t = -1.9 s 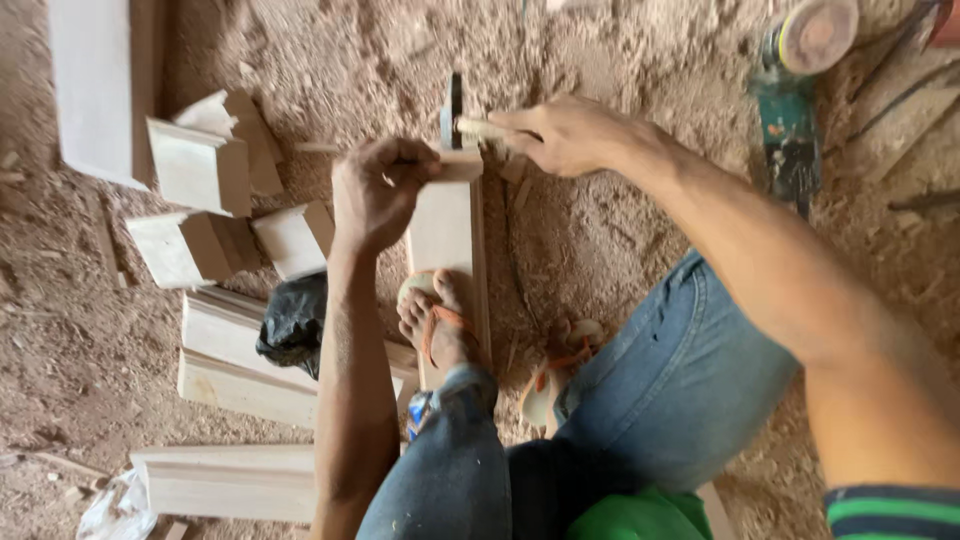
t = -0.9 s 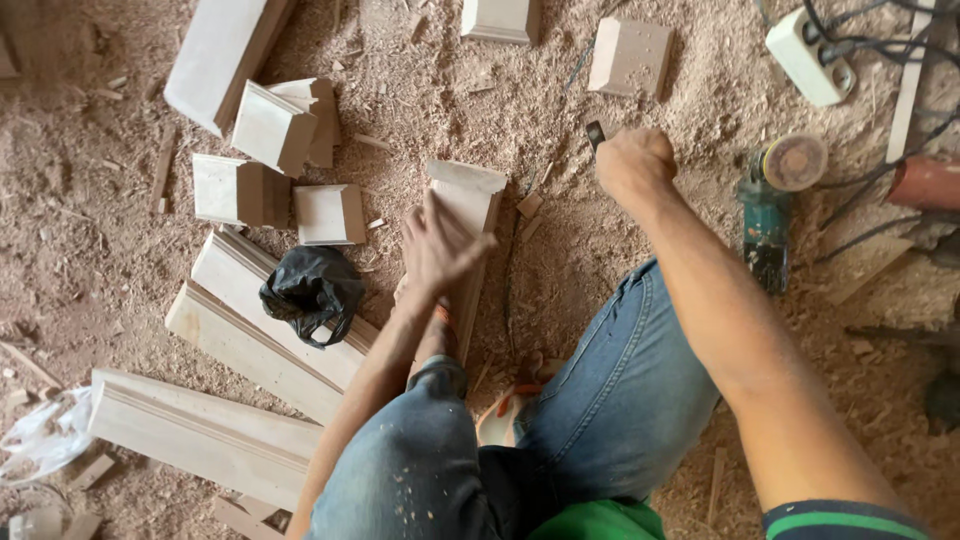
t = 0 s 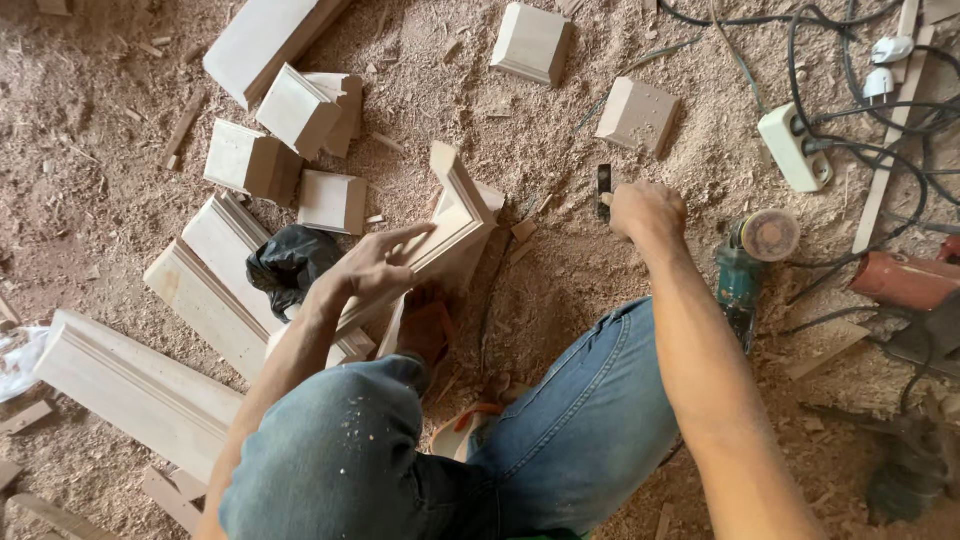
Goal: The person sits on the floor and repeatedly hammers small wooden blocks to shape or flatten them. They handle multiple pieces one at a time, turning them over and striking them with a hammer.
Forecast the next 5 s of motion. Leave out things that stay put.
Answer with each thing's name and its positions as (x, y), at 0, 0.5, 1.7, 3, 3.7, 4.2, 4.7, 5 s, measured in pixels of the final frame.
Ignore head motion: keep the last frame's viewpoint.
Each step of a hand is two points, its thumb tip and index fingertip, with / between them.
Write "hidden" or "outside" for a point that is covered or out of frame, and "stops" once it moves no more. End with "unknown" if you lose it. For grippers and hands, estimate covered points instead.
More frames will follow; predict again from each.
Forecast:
wooden-handled hammer: (610, 198) (624, 202) (572, 194) (595, 200) (595, 196) (594, 191) (602, 193) (594, 201)
long moulded wooden board with end piece: (420, 255) (420, 252) (407, 266) outside outside (268, 44) stops
left hand: (406, 279)/(431, 215) (416, 273)/(428, 220) (408, 293)/(419, 234) (341, 34)/outside (349, 19)/outside (364, 134)/(323, 103) (499, 243)/(454, 188) (508, 260)/(457, 190)
right hand: (634, 224)/(635, 224) (642, 225)/(635, 214) (583, 215)/(585, 199) (623, 227)/(610, 191) (619, 219)/(610, 187) (614, 204)/(611, 178) (618, 210)/(614, 176) (598, 216)/(607, 187)

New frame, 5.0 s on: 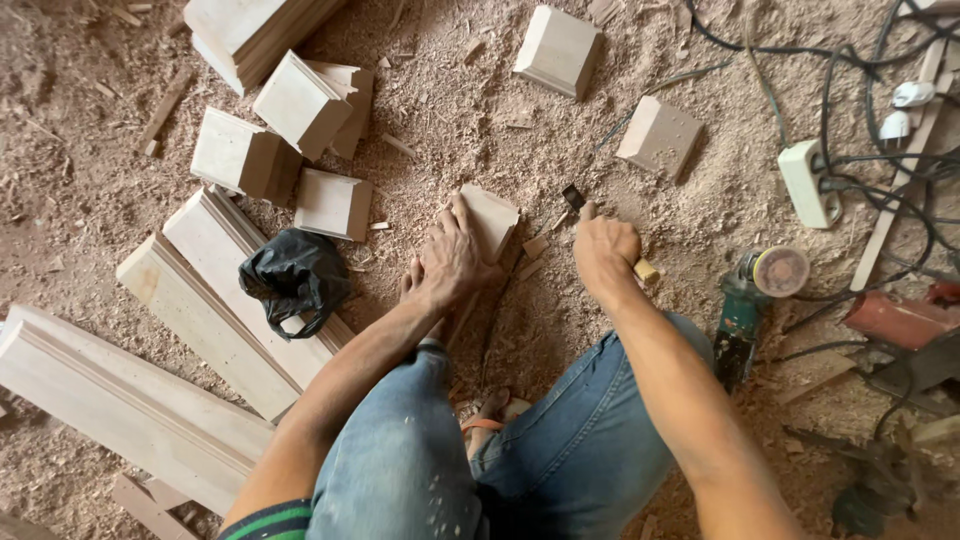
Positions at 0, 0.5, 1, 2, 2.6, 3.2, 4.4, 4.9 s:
wooden-handled hammer: (588, 213) (592, 217) (584, 212) (633, 247) (639, 239) stops
long moulded wooden board: (245, 293) (245, 293) (267, 307) (388, 317) (438, 274) (427, 272) (448, 291) (448, 291)
small bevelled wooden block: (333, 206) (333, 206) (333, 206) (333, 206) (333, 206) (333, 206) (461, 195) (489, 224)
left hand: (500, 270)/(450, 196) (489, 253)/(443, 200) (259, 314)/(261, 331) (369, 332)/(367, 293) (444, 336)/(396, 266) (447, 301)/(389, 255) (435, 238)/(459, 205) (506, 465)/(562, 456)
right hand: (592, 228)/(602, 199) (595, 235)/(594, 203) (596, 230)/(593, 202) (639, 260)/(643, 255) (640, 252)/(646, 250) (644, 257)/(646, 257) (643, 257)/(648, 256) (637, 248)/(641, 243)

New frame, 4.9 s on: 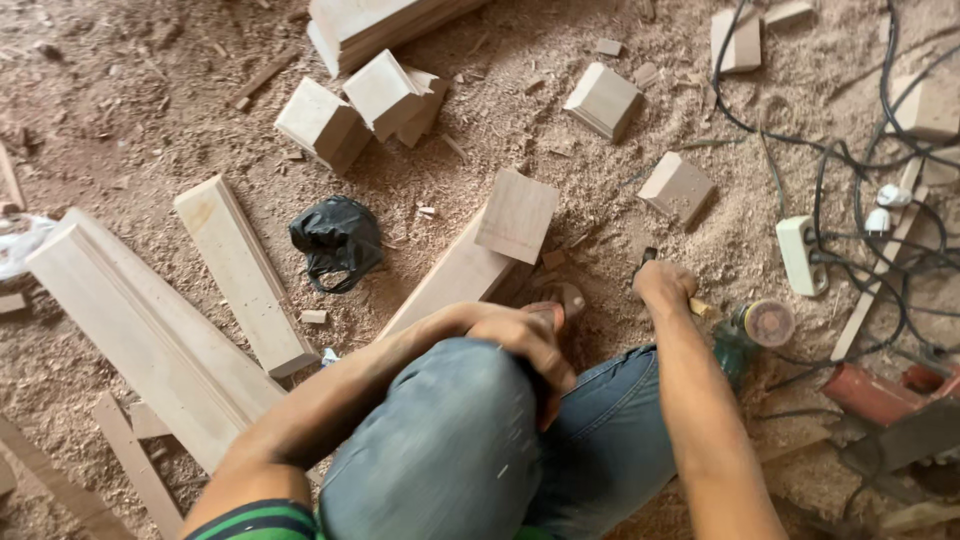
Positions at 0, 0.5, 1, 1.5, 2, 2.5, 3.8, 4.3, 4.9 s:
wooden-handled hammer: (650, 270) (656, 268) (653, 267) (659, 273) (655, 278) (655, 283) (571, 257) (574, 226) (558, 211)
black plastic bag: (336, 240) (336, 240) (341, 229) (358, 231) (332, 236) (331, 197) stops
left hand: (517, 392)/(564, 406) (503, 396)/(499, 422) (360, 256)/(361, 256) (371, 239)/(359, 228) (346, 238)/(334, 234) (336, 213)/(331, 223) (531, 193)/(531, 190) (528, 198)/(533, 188) (523, 204)/(532, 191)
right hand: (646, 280)/(650, 277) (650, 286)/(657, 279) (655, 284)/(662, 282) (651, 295)/(657, 299) (654, 291)/(655, 305) (648, 298)/(653, 304) (554, 262)/(555, 265) (561, 241)/(575, 230) (550, 234)/(569, 207)

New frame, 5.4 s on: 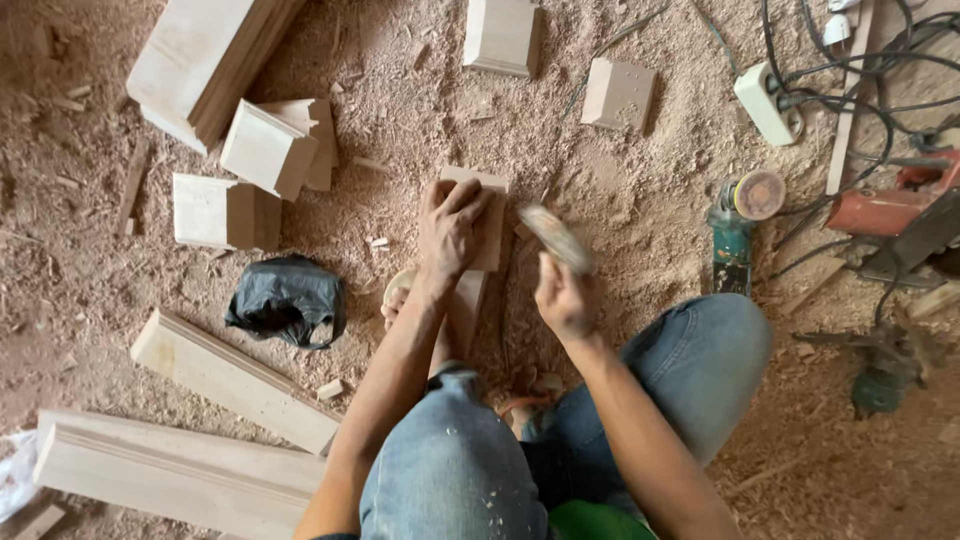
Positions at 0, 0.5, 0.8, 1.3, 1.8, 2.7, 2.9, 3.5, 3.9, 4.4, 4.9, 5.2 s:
wooden-handled hammer: (557, 251) (545, 221) (545, 218) (536, 210) (552, 225) (545, 226) (542, 226) (533, 208) (445, 221) (442, 232) (458, 224) (522, 215)
small bevelled wooden block: (470, 225) (449, 229) (449, 229) (449, 229) (449, 229) (439, 243) (440, 243) (445, 241) (447, 243) (447, 245) (444, 248) (439, 246)
black plastic bag: (286, 300) (286, 300) (280, 306) (271, 304) (246, 313) stops
left hand: (476, 211)/(483, 193) (317, 275)/(321, 270) (278, 320)/(285, 317) (267, 324)/(281, 320) (280, 344)/(273, 346) (396, 206)/(394, 197) (401, 204)/(401, 198) (419, 206)/(417, 198) (417, 210)/(423, 191) (422, 212)/(430, 195) (416, 213)/(428, 197) (405, 223)/(420, 196)
right hand: (541, 243)/(550, 216) (545, 253)/(559, 219) (544, 248)/(558, 211) (537, 244)/(551, 206) (551, 256)/(560, 221) (549, 261)/(557, 220) (546, 263)/(558, 222) (529, 240)/(543, 202) (468, 254)/(460, 217) (468, 258)/(458, 225) (479, 251)/(479, 213) (510, 243)/(529, 207)

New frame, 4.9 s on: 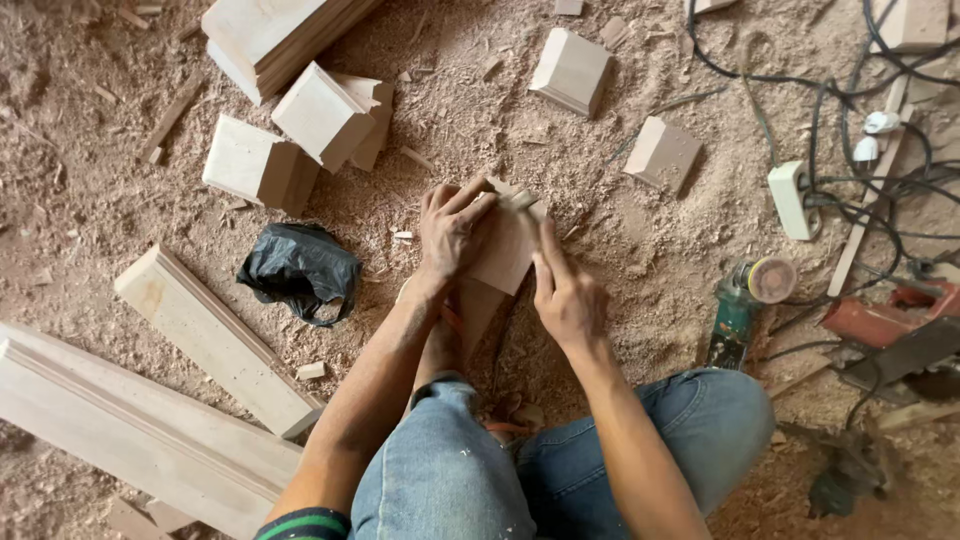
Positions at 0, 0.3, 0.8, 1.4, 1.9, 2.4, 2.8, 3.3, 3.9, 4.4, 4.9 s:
wooden-handled hammer: (531, 225) (584, 233) (537, 289) hidden hidden hidden hidden hidden (512, 257) (613, 200) (660, 114)
small bevelled wooden block: (497, 246) (493, 241) (452, 205) (509, 194) (509, 191) (510, 186) (510, 186) (504, 191) (521, 185) stops
left hand: (477, 206)/(496, 193) (467, 212)/(491, 190) (440, 172)/(450, 170) (492, 153)/(490, 148) (501, 171)/(491, 155) (502, 171)/(489, 148) (504, 175)/(490, 152) (534, 176)/(520, 144) (525, 190)/(529, 183) (527, 192)/(527, 187) (527, 187)/(523, 191)
right hand: (543, 255)/(555, 219) (567, 257)/(591, 227) (528, 293)/(551, 274) (517, 217)/(534, 192) (513, 214)/(533, 192) (512, 215)/(538, 188) (512, 219)/(538, 189) (522, 215)/(526, 196) (507, 268)/(512, 267) (609, 212)/(614, 192) (658, 149)/(651, 123)

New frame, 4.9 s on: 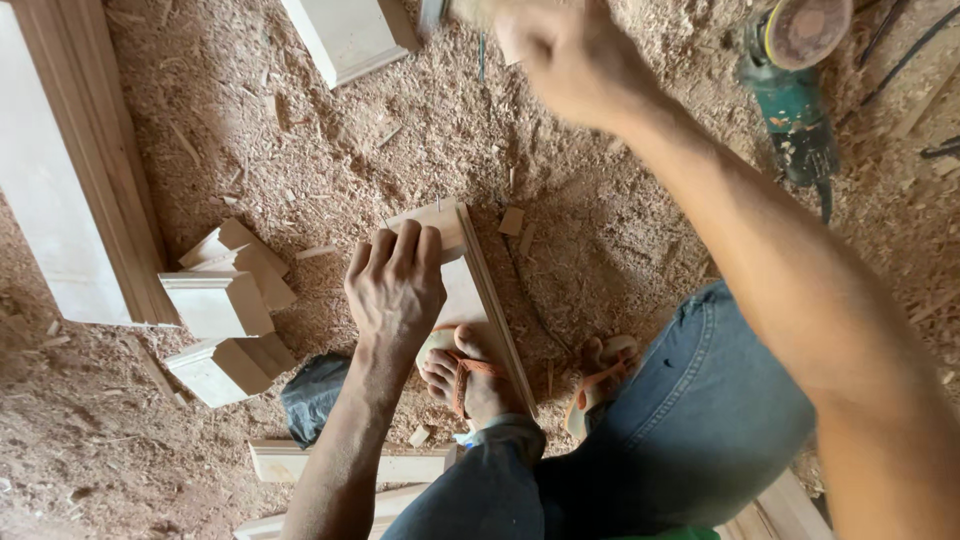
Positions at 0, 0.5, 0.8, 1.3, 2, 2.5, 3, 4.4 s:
wooden-handled hammer: (473, 12) (462, 176) (457, 176) (434, 108) (594, 134) (590, 129) (621, 136) (418, 175)
small bevelled wooden block: (420, 237) (421, 229) (416, 223) (419, 223) (426, 244) (425, 226) (438, 227) (438, 227)
left hand: (423, 239)/(422, 247) (417, 235)/(418, 238) (416, 238)/(417, 239) (416, 243)/(416, 247) (430, 253)/(421, 251) (443, 241)/(427, 221) (420, 250)/(377, 214) (342, 272)/(321, 224)
right hand: (509, 58)/(479, 26) (487, 160)/(463, 152) (499, 127)/(476, 119) (474, 172)/(444, 163) (606, 130)/(621, 154) (601, 144)/(607, 160) (624, 140)/(635, 155) (431, 182)/(420, 169)

